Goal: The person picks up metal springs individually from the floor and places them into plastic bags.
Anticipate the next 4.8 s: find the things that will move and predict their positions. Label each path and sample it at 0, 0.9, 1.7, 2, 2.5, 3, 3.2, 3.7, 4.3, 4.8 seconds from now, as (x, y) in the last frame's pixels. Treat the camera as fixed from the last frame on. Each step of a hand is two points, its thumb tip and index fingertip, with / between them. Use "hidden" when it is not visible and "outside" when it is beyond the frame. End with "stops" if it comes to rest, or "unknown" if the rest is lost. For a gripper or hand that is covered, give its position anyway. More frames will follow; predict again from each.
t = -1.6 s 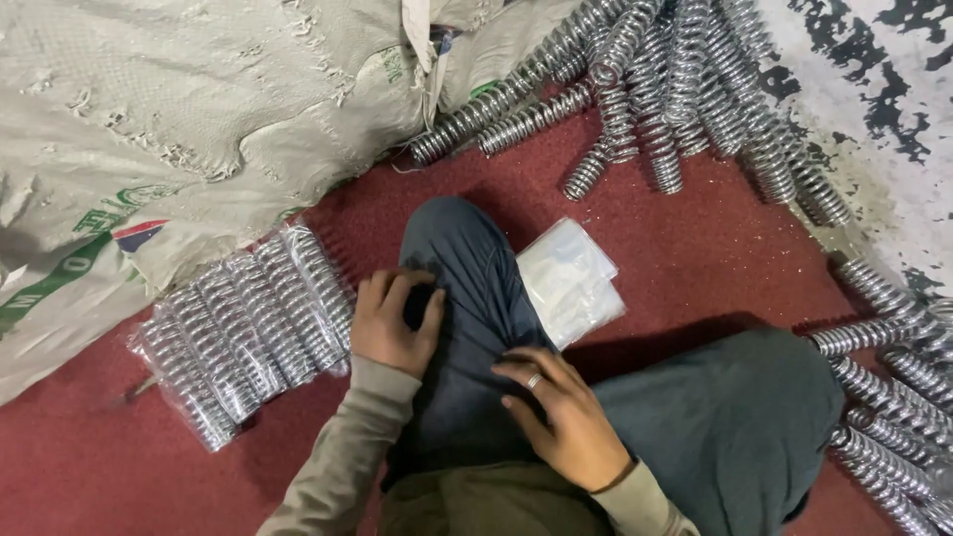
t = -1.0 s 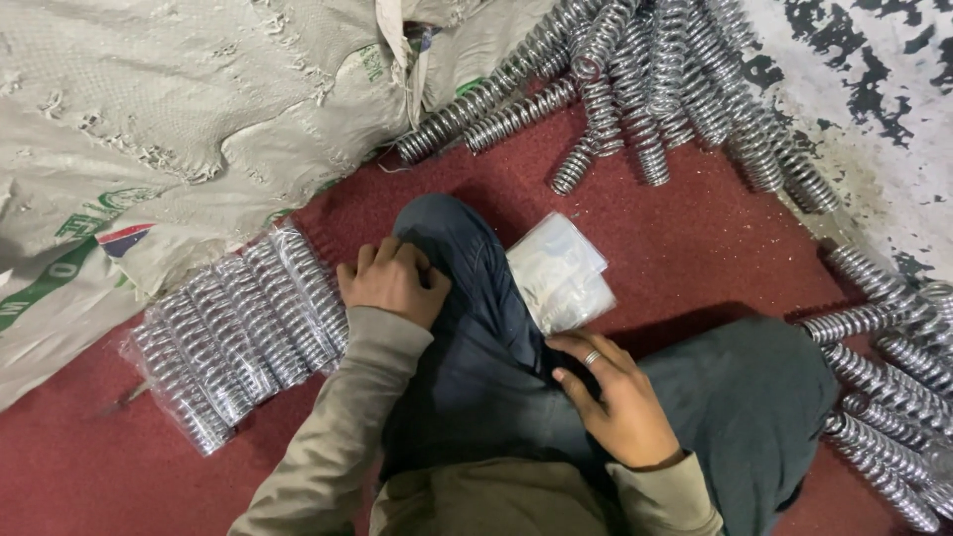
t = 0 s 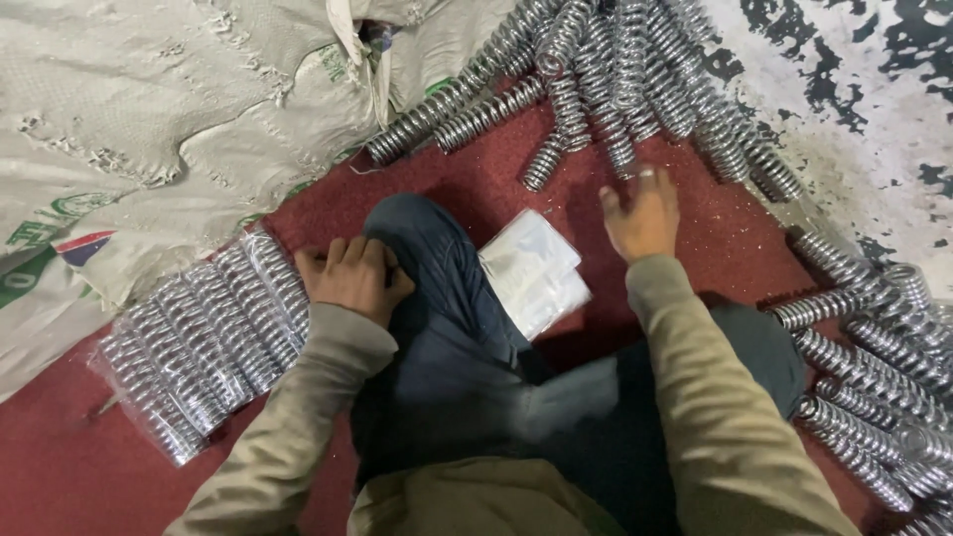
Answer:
metal coil spring: (610, 131) (669, 263) (654, 301) (654, 301) (654, 301) (654, 301) (642, 306) (660, 359) (577, 330) (206, 307)
clear plastic bag: hidden (527, 267) (582, 447) (597, 454) (591, 400) (615, 298) (629, 300) (632, 341) (572, 324) (206, 307)
left hand: (397, 276)/(383, 270) (484, 210)/(485, 221) (620, 396)/(625, 380) (637, 394)/(649, 377) (619, 306)/(622, 321) (581, 291)/(578, 267) (611, 324)/(603, 278) (644, 365)/(655, 311) (546, 352)/(514, 301) (254, 337)/(177, 315)
right hand: (604, 191)/(629, 173) (621, 284)/(660, 247) (660, 389)/(645, 390) (652, 385)/(653, 383) (660, 354)/(656, 346) (637, 293)/(646, 281) (622, 334)/(624, 311) (656, 351)/(650, 356) (600, 383)/(586, 331) (558, 171)/(583, 140)

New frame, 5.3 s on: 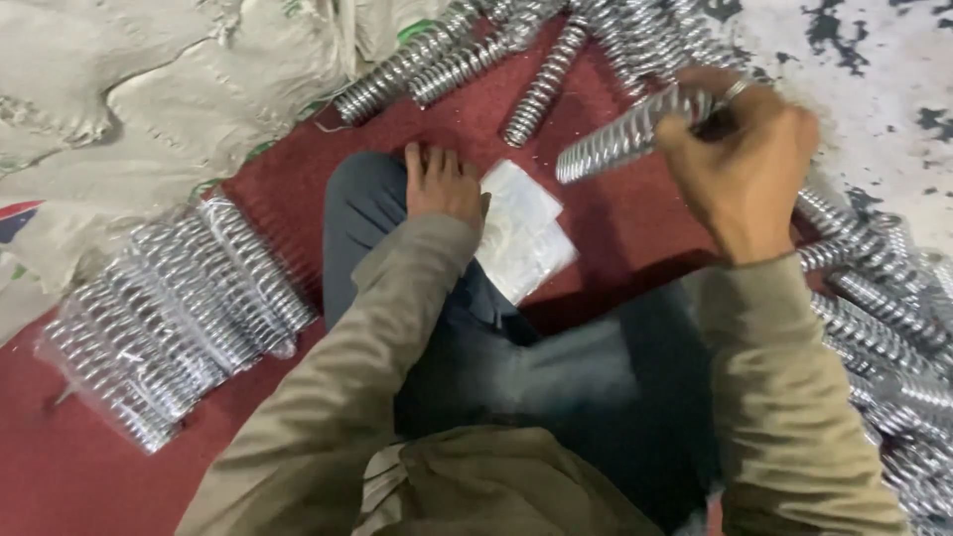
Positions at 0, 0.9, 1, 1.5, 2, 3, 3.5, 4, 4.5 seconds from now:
metal coil spring: (633, 134) (675, 270) (675, 270) (675, 270) (626, 265) (613, 311) (168, 263) (147, 294) (147, 294)
metal coil spring: (710, 92) (710, 92) (710, 92) (710, 92) (710, 92) (710, 92) (710, 92) (702, 111) (618, 241)
clear plastic bag: (518, 231) (577, 340) (566, 390) (601, 357) (609, 264) (603, 308) (166, 264) (147, 294) (147, 294)
left hand: (487, 193)/(463, 172) (556, 262)/(574, 244) (601, 322)/(605, 287) (625, 237)/(623, 234) (589, 286)/(593, 234) (657, 393)/(675, 315) (232, 320)/(137, 270) (397, 232)/(373, 203) (456, 169)/(453, 167)
right hand: (678, 112)/(676, 82) (692, 278)/(666, 289) (647, 313)/(652, 312) (693, 254)/(687, 253) (631, 289)/(627, 272) (653, 345)/(636, 291) (642, 201)/(635, 176) (680, 119)/(680, 134) (578, 255)/(599, 219)

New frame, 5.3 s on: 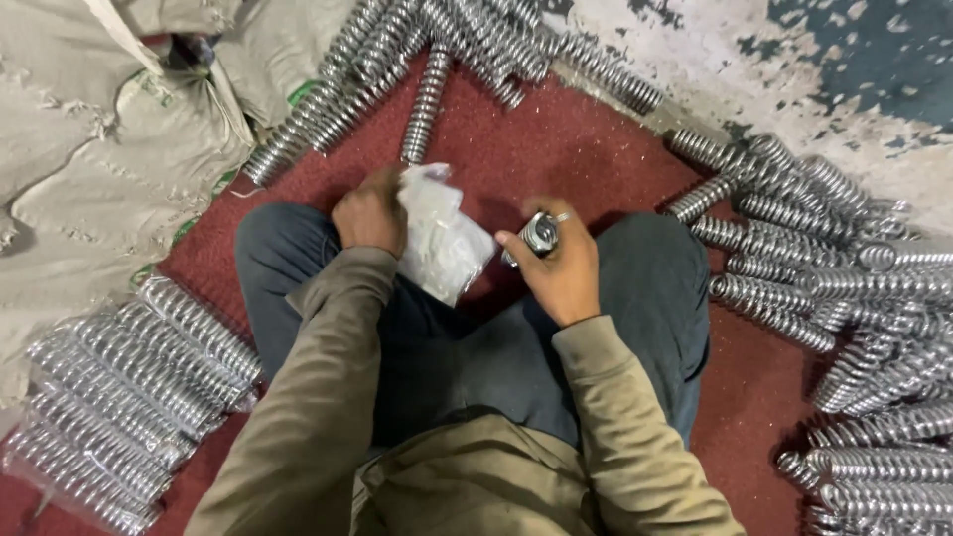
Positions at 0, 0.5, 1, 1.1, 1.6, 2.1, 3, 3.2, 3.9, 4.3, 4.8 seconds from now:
metal coil spring: (533, 240) (541, 242) (541, 242) (541, 242) (544, 263) (509, 265) (172, 313) (156, 331) (172, 347) stops
metal coil spring: hidden hidden hidden hidden hidden hidden hidden hidden (529, 153) (523, 253) (523, 248)
clear plastic bag: (435, 226) (545, 368) (556, 299) (544, 274) (539, 266) (511, 261) (175, 313) (157, 332) (172, 347) stops
left hand: (392, 197)/(397, 181) (546, 313)/(551, 292) (528, 229)/(530, 244) (499, 222)/(501, 245) (521, 286)/(509, 237) (515, 278)/(514, 250) (242, 330)/(149, 308) (211, 360)/(123, 325) (405, 210)/(374, 191) (391, 205)/(382, 190) (442, 196)/(438, 202)
right hand: (497, 234)/(525, 208) (559, 302)/(563, 304) (572, 227)/(575, 225) (555, 235)/(553, 225) (539, 270)/(537, 260) (530, 256)/(537, 273) (433, 278)/(425, 262) (490, 151)/(480, 147) (525, 120)/(546, 110) (498, 251)/(532, 234) (472, 233)/(511, 150)

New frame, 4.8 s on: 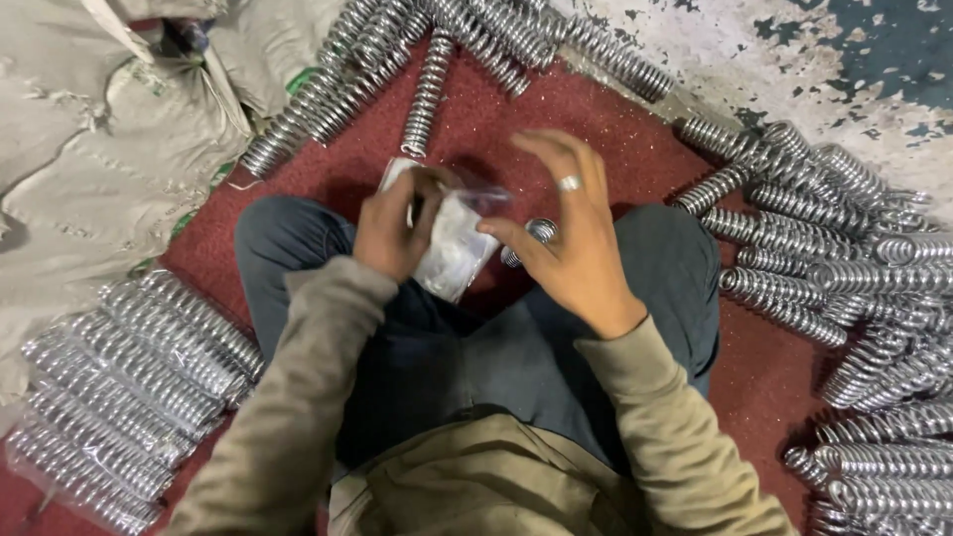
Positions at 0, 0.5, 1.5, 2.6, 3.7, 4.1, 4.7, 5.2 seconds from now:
metal coil spring: (530, 241) (530, 241) (535, 251) (421, 278) (110, 478) outside stops
metal coil spring: (427, 92) (427, 92) (427, 92) (427, 92) (427, 92) (444, 101) (526, 222) (516, 228)
clear plastic bag: (459, 231) (507, 392) (535, 247) (423, 278) (109, 482) outside stops
clear plastic bag: hidden hidden hidden hidden hidden (421, 212) (416, 201) (506, 378)
left hand: (443, 186)/(439, 192) (521, 306)/(527, 301) (525, 269)/(516, 220) (411, 291)/(388, 264) (202, 347)/(190, 338) (353, 194)/(337, 182) (370, 145)/(358, 146) (513, 340)/(514, 304)
right hand: (473, 226)/(515, 138) (573, 285)/(588, 296) (521, 279)/(529, 251) (468, 331)/(436, 293) (437, 208)/(435, 190) (439, 111)/(447, 114) (486, 225)/(517, 184) (534, 306)/(537, 301)

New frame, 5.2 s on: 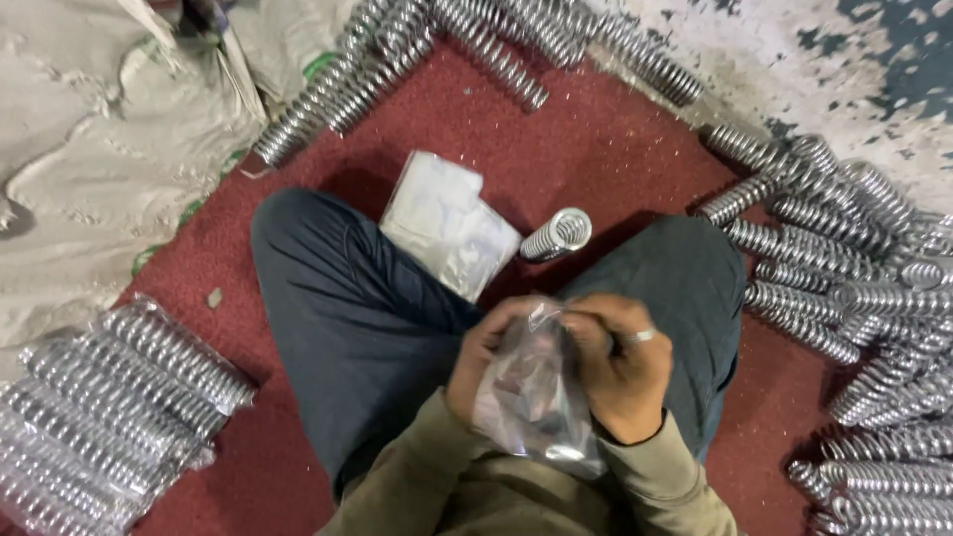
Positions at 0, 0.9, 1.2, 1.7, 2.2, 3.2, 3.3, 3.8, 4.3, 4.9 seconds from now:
metal coil spring: (555, 235) (556, 228) (548, 233) (529, 214) (543, 288) (155, 349) (151, 346) (171, 358) stops
metal coil spring: (497, 63) (497, 63) (497, 63) (497, 63) (497, 63) (497, 63) (497, 63) (499, 100) (544, 203) (572, 241)
clear plastic bag: (533, 387) (525, 228) (568, 180) (528, 205) (537, 286) (155, 349) (151, 346) (171, 358) stops
left hand: (543, 349)/(545, 313) (514, 254)/(518, 248) (509, 248)/(502, 212) (545, 277)/(507, 227) (604, 315)/(606, 303) (256, 349)/(228, 326) (253, 350)/(218, 329) (422, 201)/(392, 158) (409, 179)/(392, 186) (388, 184)/(385, 182)
right hand: (571, 318)/(574, 312) (551, 225)/(553, 233) (558, 237)/(570, 231) (548, 286)/(541, 235) (592, 307)/(598, 250) (484, 129)/(498, 66) (496, 117)/(497, 106) (519, 149)/(524, 110) (535, 195)/(566, 184) (543, 249)/(575, 225)

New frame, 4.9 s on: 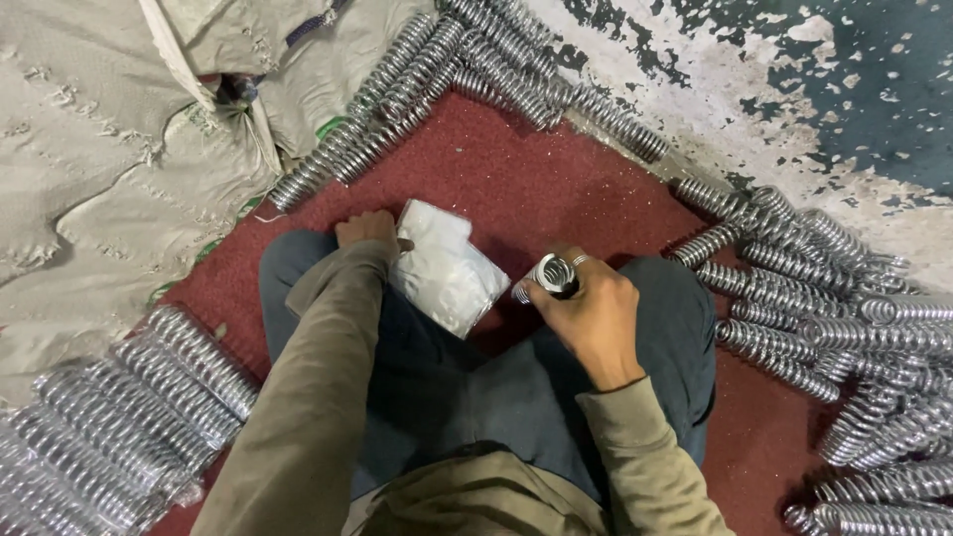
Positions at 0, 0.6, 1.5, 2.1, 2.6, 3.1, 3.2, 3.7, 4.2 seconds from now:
metal coil spring: (546, 277) (542, 285) (542, 285) (544, 291) (508, 305) (457, 282) (345, 293) (132, 397) (134, 397)
metal coil spring: (491, 92) (491, 92) (491, 92) (491, 92) (491, 92) hidden hidden hidden (480, 170)
clear plastic bag: (447, 271) (494, 261) (545, 330) (544, 293) (515, 308) (468, 284) (354, 296) (132, 398) (134, 397)
left hand: (388, 232)/(385, 230) (471, 239)/(465, 242) (517, 278)/(519, 279) (529, 315)/(523, 306) (544, 314)/(537, 281) (463, 333)/(427, 296) (382, 338)/(324, 290) (195, 430)/(145, 387) (415, 242)/(387, 216)
right hand: (522, 284)/(550, 263) (503, 264)/(534, 205) (553, 270)/(551, 270) (539, 318)/(544, 298) (509, 330)/(504, 326) (505, 311)/(472, 283) (390, 371)/(376, 323) (500, 139)/(497, 118) (491, 231)/(496, 217)

